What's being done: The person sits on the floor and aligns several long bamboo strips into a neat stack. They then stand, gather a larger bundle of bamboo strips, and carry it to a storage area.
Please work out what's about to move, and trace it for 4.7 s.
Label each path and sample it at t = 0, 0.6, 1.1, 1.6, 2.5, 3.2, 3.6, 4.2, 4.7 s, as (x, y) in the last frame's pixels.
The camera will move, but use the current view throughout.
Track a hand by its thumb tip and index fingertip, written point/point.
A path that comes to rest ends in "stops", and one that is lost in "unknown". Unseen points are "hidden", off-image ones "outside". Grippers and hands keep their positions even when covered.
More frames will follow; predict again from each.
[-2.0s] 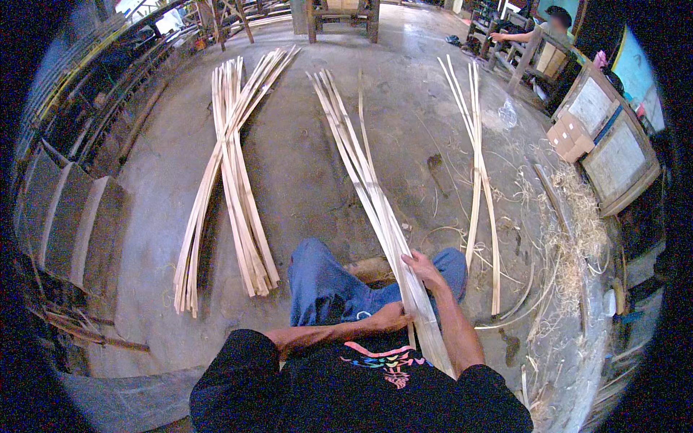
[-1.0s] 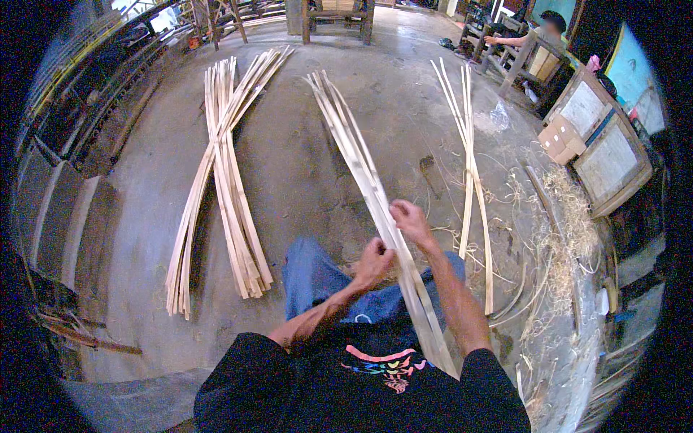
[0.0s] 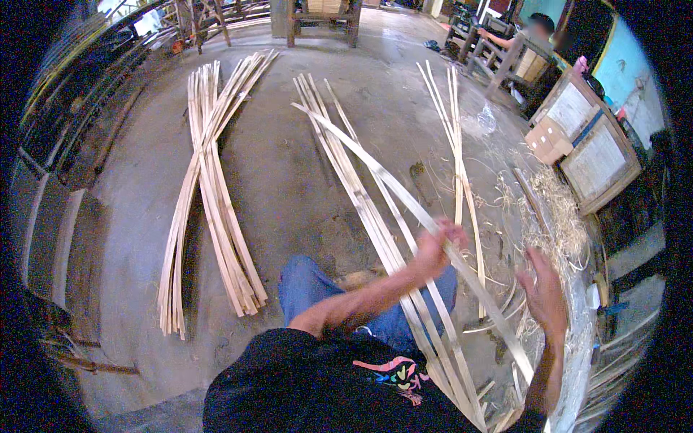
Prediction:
bundle of long bamboo strips: (381, 233) (381, 233) (381, 233) (381, 233) (381, 233) (372, 226) (374, 225) (410, 213) (402, 191)
single long bamboo strip: (431, 225) (370, 219) (339, 203) (360, 203) (387, 199) hidden hidden hidden hidden
left hand: (445, 222)/(451, 221) (277, 140)/(315, 135) (294, 104)/(298, 108) (273, 120)/(293, 126) (350, 136)/(365, 145) (406, 298)/(407, 305) (400, 278)/(408, 284) (437, 258)/(439, 263) (389, 210)/(412, 217)
right hand: (521, 278)/(530, 254) (425, 301)/(425, 316) (394, 303)/(393, 317) (409, 285)/(404, 295) (442, 307)/(436, 297) (369, 231)/(370, 223) (449, 304)/(454, 299) (423, 367)/(435, 350) (407, 242)/(412, 239)

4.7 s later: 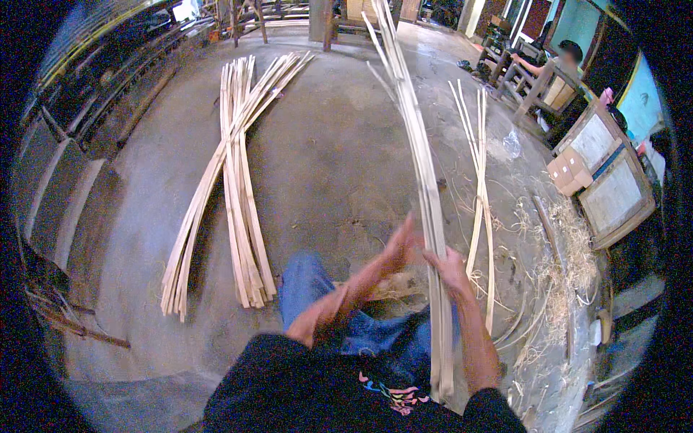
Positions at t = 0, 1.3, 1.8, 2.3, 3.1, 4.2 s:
bundle of long bamboo strips: (429, 200) (363, 204) (368, 207) (367, 222) (374, 200) (371, 191)
left hand: (412, 219)/(432, 229) (383, 256)/(383, 262) (390, 260)/(384, 266) (376, 270)/(379, 279) (340, 295)/(348, 277) (344, 271)/(343, 267)
right hand: (426, 254)/(430, 251) (398, 304)/(381, 303) (407, 321)/(383, 316) (383, 287)/(376, 284) (379, 289)/(388, 279) (344, 288)/(336, 291)

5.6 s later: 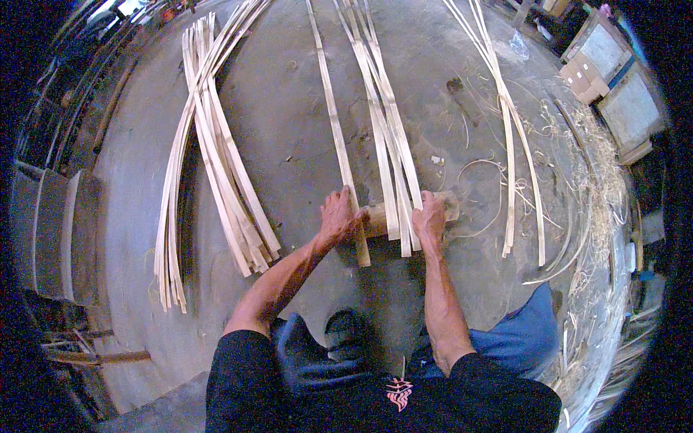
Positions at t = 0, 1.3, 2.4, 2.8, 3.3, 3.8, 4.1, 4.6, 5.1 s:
bundle of long bamboo strips: (381, 103) (371, 83) (367, 91) (363, 88) (366, 91) stops
left hand: (363, 214)/(344, 186) (361, 214)/(343, 187) (361, 212)/(344, 185) (361, 209)/(347, 181) (374, 222)/(364, 194) (372, 231)/(361, 192) (372, 233)/(361, 192) unknown
right hand: (418, 210)/(419, 198) (390, 199)/(397, 183) (370, 211)/(365, 205) (366, 218)/(371, 213) (387, 221)/(394, 207) (375, 215)/(388, 193) (376, 223)/(386, 204) (372, 229)/(384, 203) (406, 152)/(409, 132)

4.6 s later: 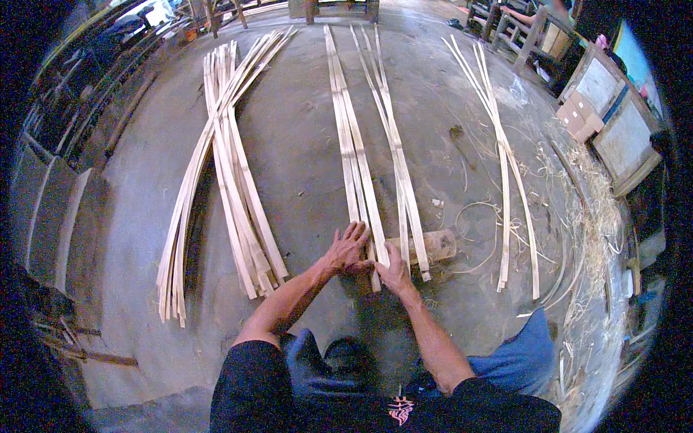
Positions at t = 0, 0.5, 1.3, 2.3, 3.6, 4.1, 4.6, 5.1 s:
right hand: (374, 263)/(387, 240) (410, 193)/(414, 175) (353, 252)/(363, 239) (361, 272)/(364, 248) (382, 253)/(386, 239) (409, 243)/(416, 232) (423, 236)/(433, 215) (413, 242)/(420, 239)

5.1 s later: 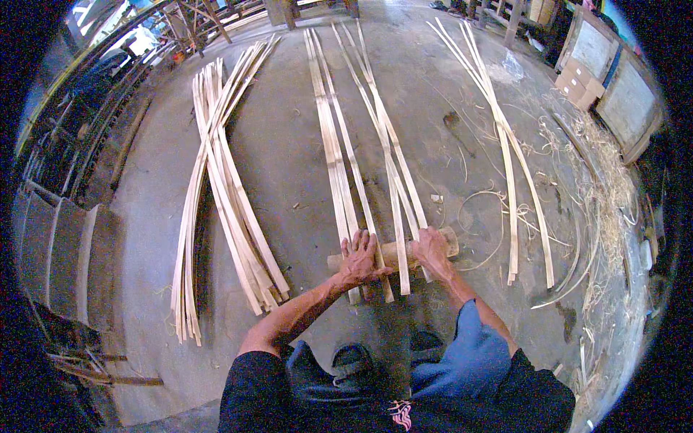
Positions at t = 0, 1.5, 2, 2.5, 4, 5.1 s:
left hand: (392, 273)/(369, 236) (389, 280)/(374, 239) (384, 267)/(379, 232) (357, 244)/(342, 223) (355, 258)/(347, 232) (358, 260)/(350, 233)
right hand: (414, 242)/(421, 238) (394, 242)/(393, 230) (381, 236)/(378, 227) (367, 240)/(370, 227) (360, 256)/(360, 232) (363, 246)/(363, 232)

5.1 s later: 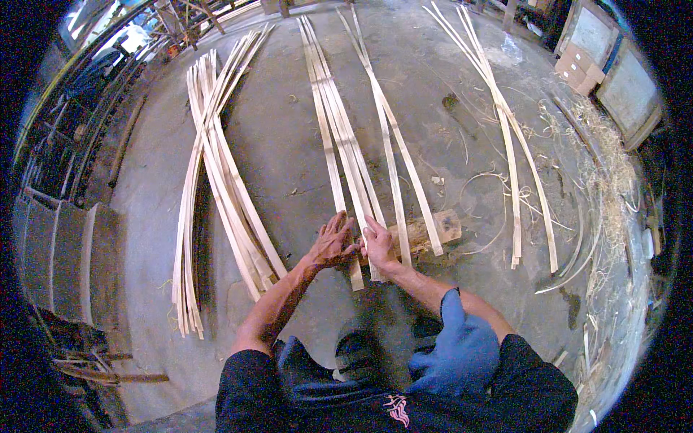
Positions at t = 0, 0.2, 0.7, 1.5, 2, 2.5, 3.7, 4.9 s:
left hand: (359, 245)/(350, 218) (358, 245)/(348, 216) (367, 245)/(355, 214) (380, 258)/(376, 229) (381, 256)/(376, 225) (382, 255)/(374, 224) (387, 260)/(376, 223) (355, 231)/(347, 219)
right hand: (364, 231)/(363, 216) (362, 226)/(363, 211) (390, 212)/(391, 200) (421, 203)/(428, 185) (389, 215)/(393, 199) (383, 225)/(389, 207) (381, 221)/(388, 204) (356, 227)/(362, 208)

